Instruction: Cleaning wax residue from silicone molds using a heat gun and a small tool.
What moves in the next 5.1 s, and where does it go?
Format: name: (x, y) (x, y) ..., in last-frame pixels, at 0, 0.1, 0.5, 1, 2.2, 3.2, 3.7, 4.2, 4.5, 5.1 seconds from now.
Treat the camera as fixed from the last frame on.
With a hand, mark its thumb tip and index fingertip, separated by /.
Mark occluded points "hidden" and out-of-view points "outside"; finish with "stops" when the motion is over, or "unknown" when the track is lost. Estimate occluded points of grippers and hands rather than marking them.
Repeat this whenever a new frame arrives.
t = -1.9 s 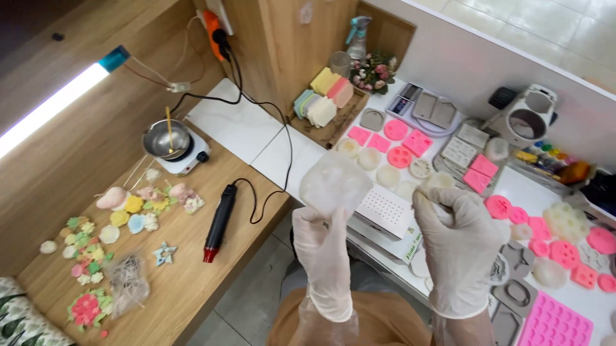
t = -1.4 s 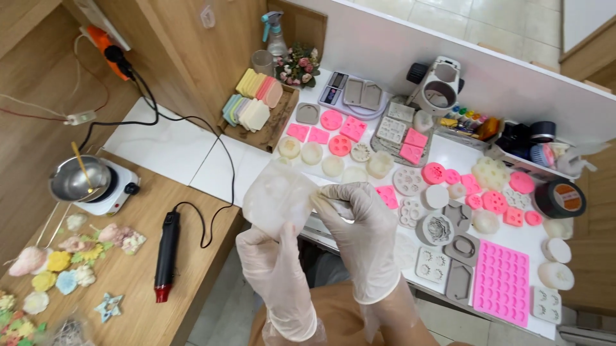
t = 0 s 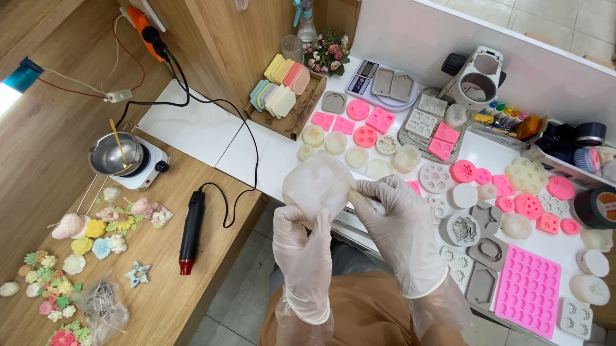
translucent white silicone mold: (318, 186) (319, 187) (319, 184) (320, 185) (319, 187) (334, 192) (334, 188) (332, 190) (334, 192) (330, 181)
left hand: (326, 212)/(315, 219) (325, 212)/(315, 217) (328, 213)/(316, 217) (331, 213)/(319, 217) (315, 211)/(306, 212) (339, 224)/(325, 229) (335, 217)/(324, 217) (329, 214)/(319, 212) (323, 210)/(312, 207) (321, 211)/(310, 198)
right hand: (351, 201)/(355, 188) (351, 200)/(357, 186) (350, 203)/(355, 187) (350, 205)/(353, 187) (353, 203)/(363, 172) (344, 213)/(365, 194) (355, 209)/(363, 188) (365, 199)/(371, 186) (373, 199)/(372, 190) (404, 186)/(394, 182)

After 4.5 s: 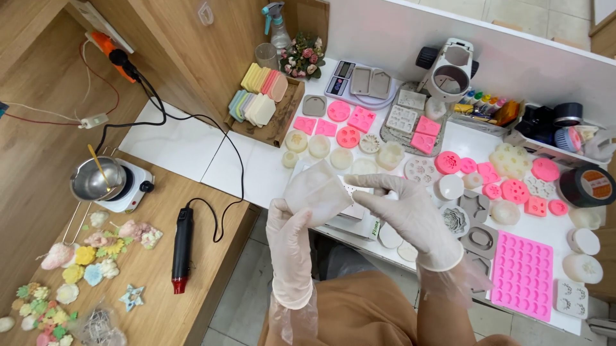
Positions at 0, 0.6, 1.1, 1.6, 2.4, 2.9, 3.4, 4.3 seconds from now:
translucent white silicone mold: (317, 193) (309, 186) (307, 194) (312, 201) (310, 199) (316, 194) (300, 191) (340, 204)
left hand: (307, 212)/(296, 210) (302, 215)/(291, 203) (300, 217)/(285, 207) (332, 242)/(303, 236) (330, 238)/(302, 240) (332, 227)/(307, 229) (301, 215)/(282, 210) (353, 235)/(340, 240)
right hand: (355, 198)/(355, 187) (385, 181)/(375, 178) (384, 182)/(371, 176) (376, 183)/(364, 180) (334, 219)/(340, 195) (338, 198)/(346, 189) (376, 189)/(381, 183) (365, 208)/(368, 190)

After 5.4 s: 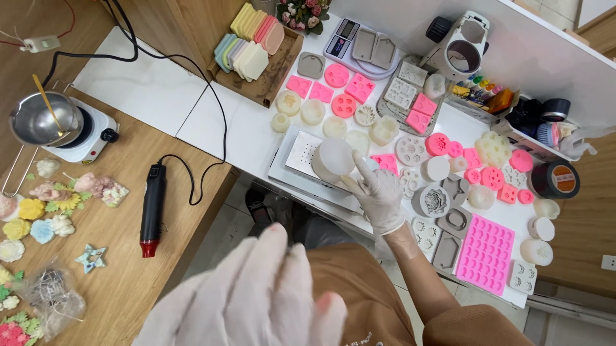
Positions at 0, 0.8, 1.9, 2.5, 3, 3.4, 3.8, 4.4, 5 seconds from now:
translucent white silicone mold: (333, 161) (330, 173) (327, 162) (335, 158) (347, 163) (352, 164) (352, 162) (348, 162) (346, 163)
black heat gun with red nozzle: (152, 210) (152, 210) (154, 223) (221, 175) (246, 159) (280, 149) (289, 138) (285, 144) (285, 148)
left hand: (325, 291)/(286, 246) (279, 249)/(268, 252) (130, 188)/(127, 189) (136, 174)/(173, 150) (198, 155)/(204, 134) (240, 137)/(239, 121) (253, 126)/(251, 110) (250, 131)/(249, 118) (253, 135)/(254, 122)
right hand: (344, 178)/(351, 155) (339, 183)/(359, 145) (366, 156)/(361, 143) (336, 169)/(350, 143) (352, 175)/(367, 148) (353, 174)/(370, 152) (355, 170)/(369, 154) (348, 171)/(361, 152) (344, 173)/(361, 153)

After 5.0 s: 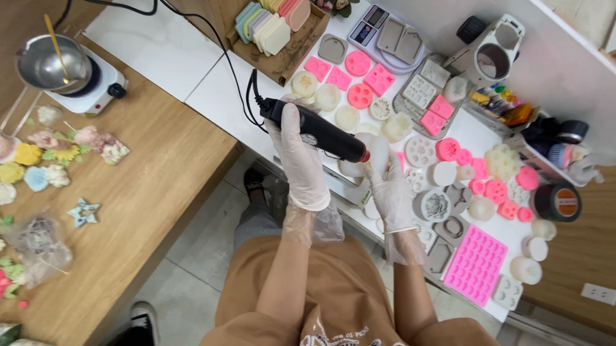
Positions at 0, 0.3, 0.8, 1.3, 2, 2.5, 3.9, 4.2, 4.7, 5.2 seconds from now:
black heat gun with red nozzle: (317, 130) (315, 129) (301, 134) (302, 137) (298, 142) (294, 141) (287, 145) (293, 145) stops
left hand: (287, 111)/(287, 97) (287, 107)/(288, 100) (278, 116)/(275, 109) (280, 119)/(279, 114) (270, 127)/(268, 122) (258, 129)/(256, 118) (244, 131)/(251, 124) (248, 134)/(253, 123) (247, 133)/(255, 123) (254, 128)/(257, 123)
right hand: (364, 166)/(383, 147) (370, 161)/(384, 144) (363, 164)/(381, 147) (364, 164)/(381, 147) (363, 164)/(382, 147) (362, 172)/(379, 145) (365, 180)/(382, 146) (362, 180)/(377, 147) (364, 181)/(379, 145) (367, 179)/(388, 148)

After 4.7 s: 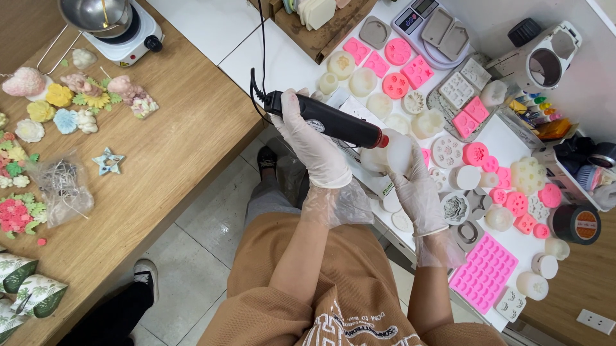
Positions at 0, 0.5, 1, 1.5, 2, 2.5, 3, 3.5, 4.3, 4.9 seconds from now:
translucent white silicone mold: (388, 153) (391, 150) (393, 150) (393, 149) (397, 153) (393, 162) (402, 153) (394, 151) stops
black heat gun with red nozzle: (327, 120) (329, 123) (330, 121) (334, 123) (342, 121) (349, 125) (336, 128) (330, 119) (327, 116) (333, 117)
left hand: (286, 97)/(292, 91) (292, 94)/(294, 91) (292, 94)/(294, 89) (297, 94)/(298, 90) (307, 93)/(308, 91) (314, 98)/(319, 92) (301, 97)/(304, 102) (289, 96)/(293, 92) (281, 94)/(289, 92) (291, 92)/(299, 87)
right hand: (387, 171)/(409, 137) (390, 170)/(417, 142) (390, 169)/(414, 140) (386, 158)/(419, 143) (392, 170)/(411, 150) (389, 179)/(409, 160) (394, 170)/(406, 155) (395, 171)/(417, 148) (399, 178)/(421, 143) (398, 177)/(418, 144)

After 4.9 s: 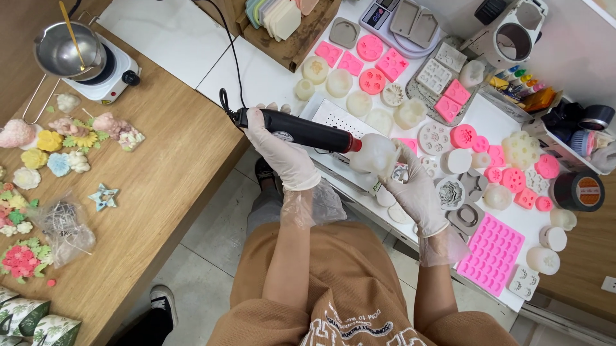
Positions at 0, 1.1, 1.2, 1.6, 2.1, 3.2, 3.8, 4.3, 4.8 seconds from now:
black heat gun with red nozzle: (299, 131) (318, 128) (310, 127) (322, 127) (294, 129) (300, 126) (260, 140) (214, 152) (188, 174)
left hand: (252, 114)/(261, 107) (289, 111)/(287, 98) (286, 110)/(282, 97) (304, 110)/(298, 99) (265, 114)/(259, 105) (254, 108)/(263, 102) (198, 131)/(217, 126) (157, 146)/(171, 148) (136, 183)/(155, 192)
right hand: (378, 178)/(393, 141) (375, 179)/(392, 139) (375, 179)/(392, 139) (372, 174)/(395, 138) (374, 171)/(399, 138) (377, 175)/(392, 143) (375, 176)/(393, 143) (376, 178)/(392, 151) (380, 175)/(393, 156)

